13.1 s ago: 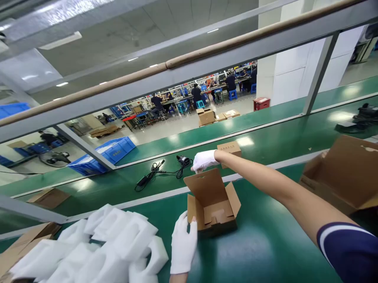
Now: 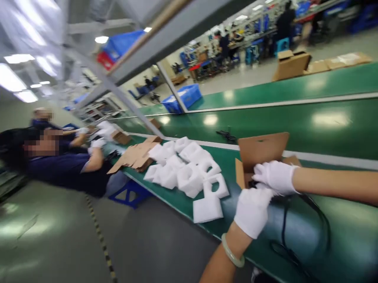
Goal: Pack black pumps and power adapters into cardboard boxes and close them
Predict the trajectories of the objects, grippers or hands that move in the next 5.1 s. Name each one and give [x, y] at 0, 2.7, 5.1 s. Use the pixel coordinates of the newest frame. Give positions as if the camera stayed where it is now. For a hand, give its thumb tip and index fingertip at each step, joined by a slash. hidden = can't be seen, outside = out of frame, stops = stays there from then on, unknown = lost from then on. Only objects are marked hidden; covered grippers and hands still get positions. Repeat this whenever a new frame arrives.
black power adapter with cable: [285, 253] [317, 256] [294, 246]
left hand: [264, 201]/[269, 201] [253, 165]/[245, 165] [247, 171]/[242, 170]
right hand: [261, 188]/[259, 183] [304, 196]/[298, 196] [256, 173]/[253, 168]

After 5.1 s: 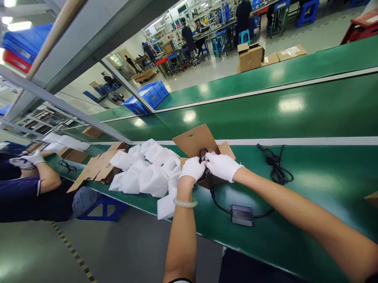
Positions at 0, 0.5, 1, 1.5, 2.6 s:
left hand: [203, 163]/[201, 163] [198, 174]/[200, 171] [191, 184]/[191, 178] [194, 182]/[193, 181] [193, 183]/[196, 181]
right hand: [208, 163]/[208, 159] [200, 168]/[195, 164] [190, 174]/[188, 166] [192, 172]/[190, 170] [240, 203]/[236, 192]

